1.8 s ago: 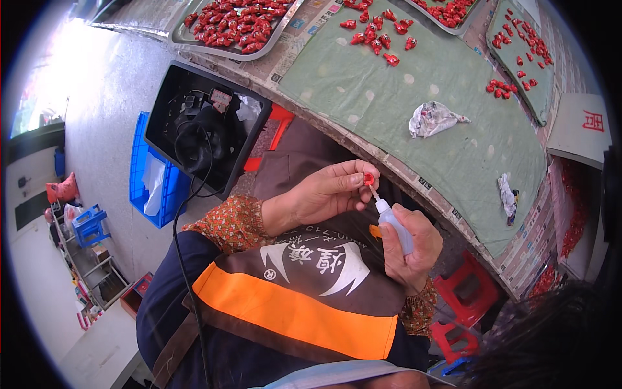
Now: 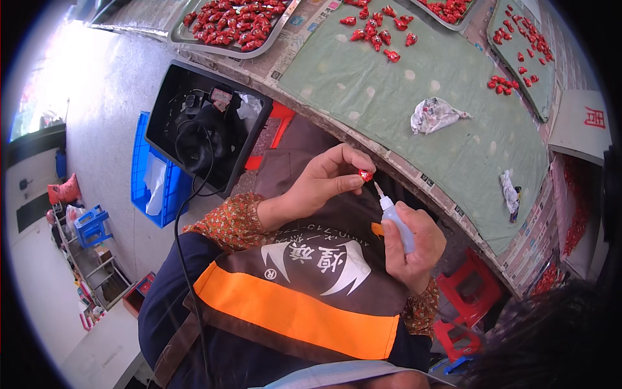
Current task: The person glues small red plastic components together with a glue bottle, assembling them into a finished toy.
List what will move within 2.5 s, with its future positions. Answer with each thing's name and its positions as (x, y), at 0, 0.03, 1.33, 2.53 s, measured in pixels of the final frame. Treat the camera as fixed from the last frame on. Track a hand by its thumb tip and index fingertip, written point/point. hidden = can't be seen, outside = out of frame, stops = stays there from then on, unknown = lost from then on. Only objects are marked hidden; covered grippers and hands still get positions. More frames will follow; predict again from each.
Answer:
small red plastic toy piece: (365, 176) (366, 176) (367, 155) (373, 148)
white plastic glue bottle: (397, 225) (397, 224) (456, 174) (460, 148)
left hand: (360, 178)/(366, 165) (360, 178)/(365, 166) (358, 148)/(371, 152) (361, 138)/(376, 145)
right hand: (384, 220)/(400, 204) (385, 219)/(400, 203) (447, 169)/(461, 158) (499, 92)/(502, 84)

